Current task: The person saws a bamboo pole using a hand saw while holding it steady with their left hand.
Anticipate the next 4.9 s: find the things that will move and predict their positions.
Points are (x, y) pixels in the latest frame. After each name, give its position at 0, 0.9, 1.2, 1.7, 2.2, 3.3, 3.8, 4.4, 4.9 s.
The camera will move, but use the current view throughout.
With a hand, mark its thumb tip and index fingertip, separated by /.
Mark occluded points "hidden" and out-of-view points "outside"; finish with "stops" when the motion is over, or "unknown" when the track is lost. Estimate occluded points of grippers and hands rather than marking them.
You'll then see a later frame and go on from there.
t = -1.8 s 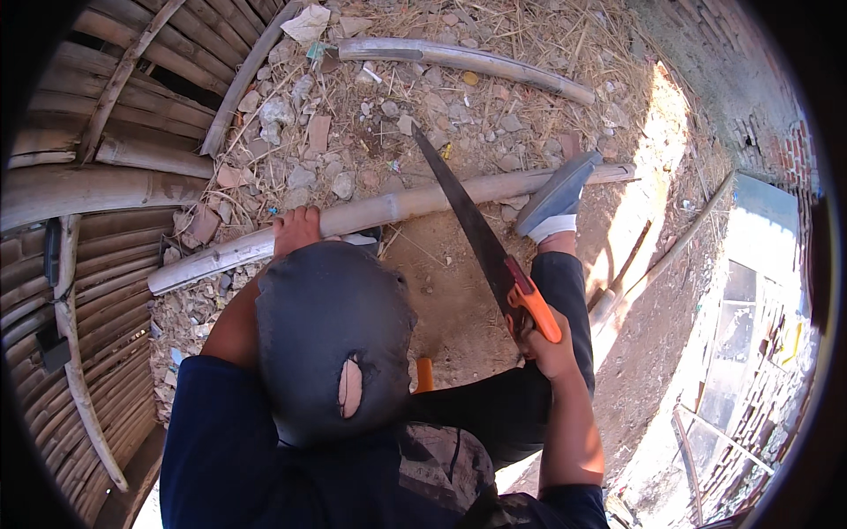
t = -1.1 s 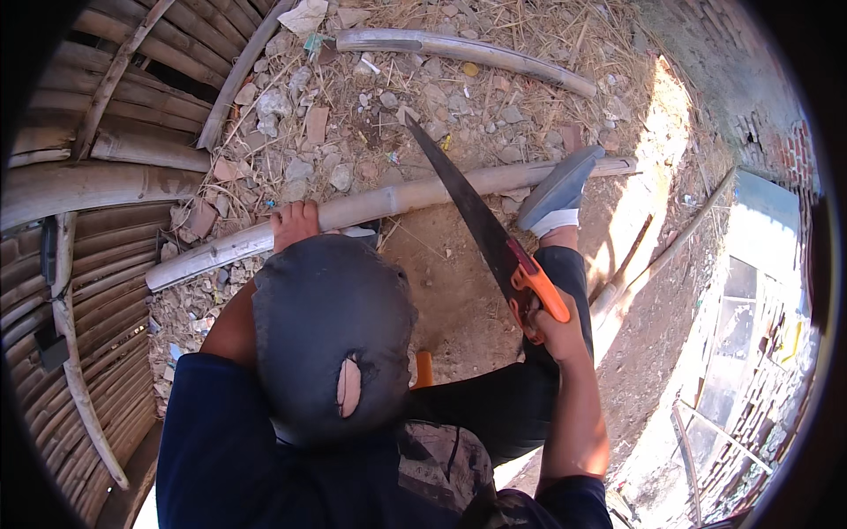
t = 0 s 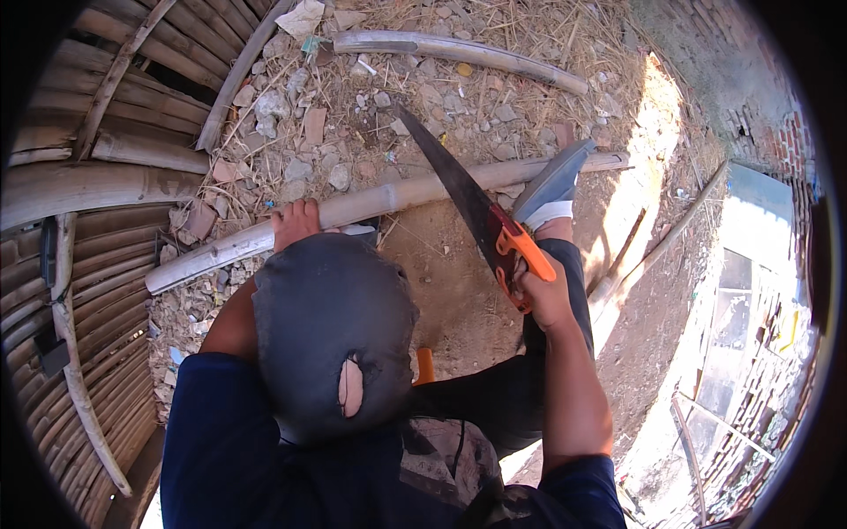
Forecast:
hand saw with orange handle: (478, 212) (503, 277) (498, 272) (505, 273) (505, 274) (517, 269) (509, 272) (502, 258) (488, 241)
left hand: (341, 229)/(309, 202) (327, 224)/(316, 199) (329, 235)/(316, 198) (317, 225)/(314, 199) (308, 232)/(314, 200) (312, 224)/(314, 199) (321, 220)/(316, 198) (324, 223)/(312, 199) (305, 223)/(315, 197)
right hand: (519, 275)/(520, 272) (531, 381)/(536, 372) (537, 371)/(539, 363) (547, 372)/(547, 358) (555, 376)/(547, 358) (575, 357)/(572, 351) (561, 368)/(560, 358) (537, 351)/(540, 341) (523, 322)/(524, 316)

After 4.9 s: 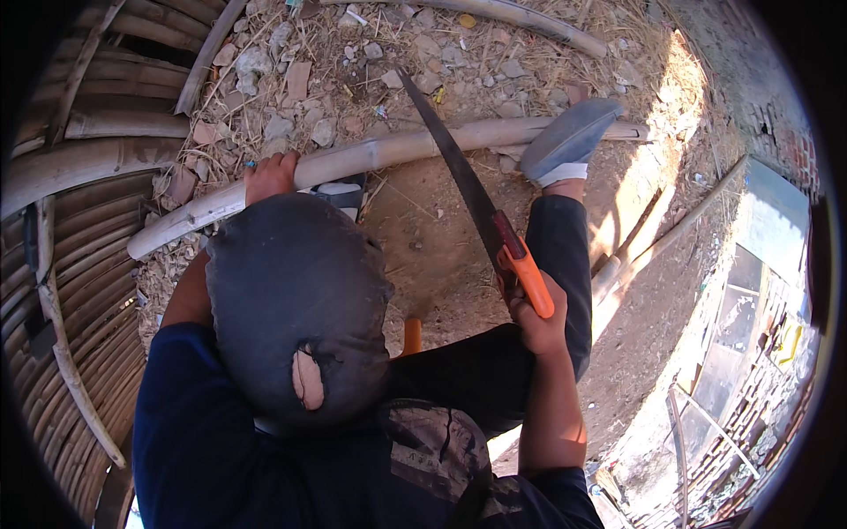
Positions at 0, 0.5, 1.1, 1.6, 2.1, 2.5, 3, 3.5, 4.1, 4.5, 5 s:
hand saw with orange handle: (480, 205) (467, 197) (472, 194) (471, 184) (464, 166) (465, 170) (465, 155) (446, 139) (495, 234) (515, 250) (482, 212)
right hand: (515, 302)/(518, 295) (500, 293)/(498, 281) (515, 287)/(509, 278) (522, 272)/(512, 258) (509, 253)/(501, 243) (518, 261)/(516, 253) (505, 235)/(501, 229) (486, 217)/(487, 214) (542, 348)/(535, 326) (565, 364)/(554, 329) (528, 315)/(517, 292)

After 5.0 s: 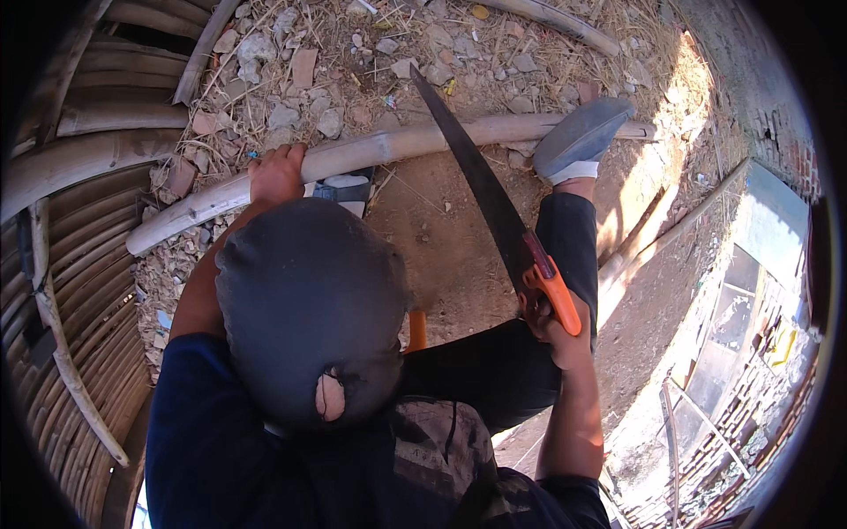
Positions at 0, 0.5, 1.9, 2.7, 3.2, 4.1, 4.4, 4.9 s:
hand saw with orange handle: (498, 212) (503, 216) (484, 197) (505, 233) (502, 234) (516, 238) (497, 226) (488, 226)
right hand: (540, 316)/(529, 293) (538, 326)/(533, 316) (522, 288)/(521, 278) (547, 356)/(542, 340) (542, 350)/(536, 335) (556, 349)/(553, 335) (534, 336)/(533, 326) (527, 341)/(524, 325)

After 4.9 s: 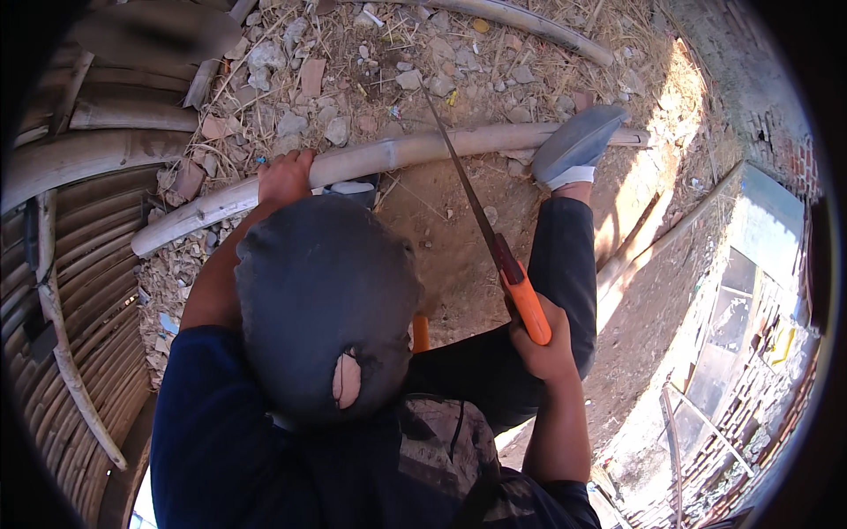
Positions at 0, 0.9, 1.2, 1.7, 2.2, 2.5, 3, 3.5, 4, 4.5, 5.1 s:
hand saw with orange handle: (486, 227) (484, 234) (519, 264) (514, 269) (518, 268) (512, 254) (528, 264) (519, 269) (513, 222) (528, 255) (519, 278)
right hand: (527, 337)/(523, 321) (518, 332)/(514, 315) (554, 374)/(549, 359) (549, 379)/(543, 357) (555, 367)/(550, 347) (550, 365)/(546, 354) (561, 374)/(554, 343) (549, 383)/(542, 353) (554, 353)/(562, 335) (555, 390)/(563, 368) (553, 402)/(560, 382)

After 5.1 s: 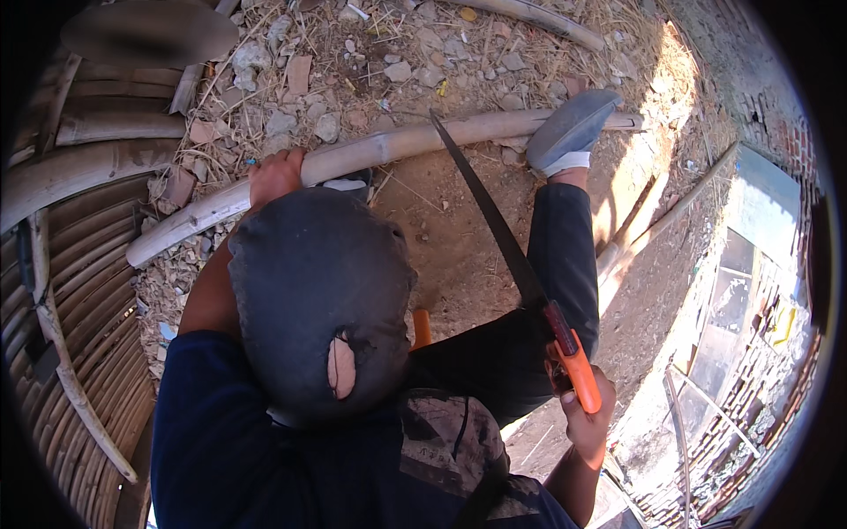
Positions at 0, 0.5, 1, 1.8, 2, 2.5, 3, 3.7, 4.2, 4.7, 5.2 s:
hand saw with orange handle: (521, 268) (516, 257) (510, 234) (483, 195) (487, 202) (470, 163) (474, 162) (490, 207) (469, 188) (478, 182) (487, 208)
right hand: (560, 393)/(566, 371) (557, 362)/(555, 350) (547, 329)/(548, 322) (520, 294)/(523, 288) (518, 286)/(517, 277) (502, 251)/(500, 243) (504, 249)/(499, 238) (517, 291)/(514, 279) (502, 277)/(500, 268) (509, 272)/(506, 263) (518, 291)/(514, 277)

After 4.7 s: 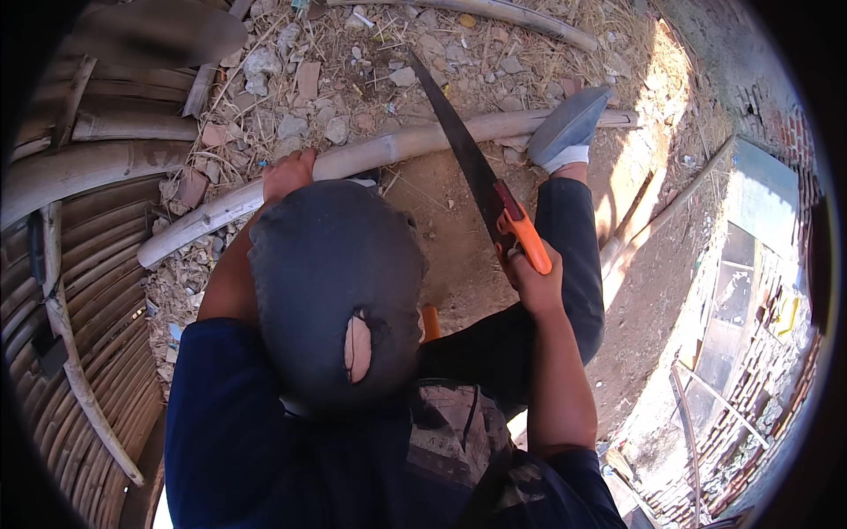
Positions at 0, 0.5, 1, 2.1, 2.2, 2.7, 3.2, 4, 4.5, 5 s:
hand saw with orange handle: (482, 179) (490, 203) (483, 208) (487, 200) (477, 183) (475, 163) (484, 167) (504, 221) (481, 210) (486, 209)
right hand: (514, 264)/(511, 255) (523, 281)/(519, 268) (507, 287)/(509, 279) (515, 266)/(512, 255) (500, 253)/(497, 239) (502, 250)/(499, 245) (517, 252)/(518, 243) (528, 341)/(537, 327) (503, 300)/(508, 291) (517, 301)/(520, 293)

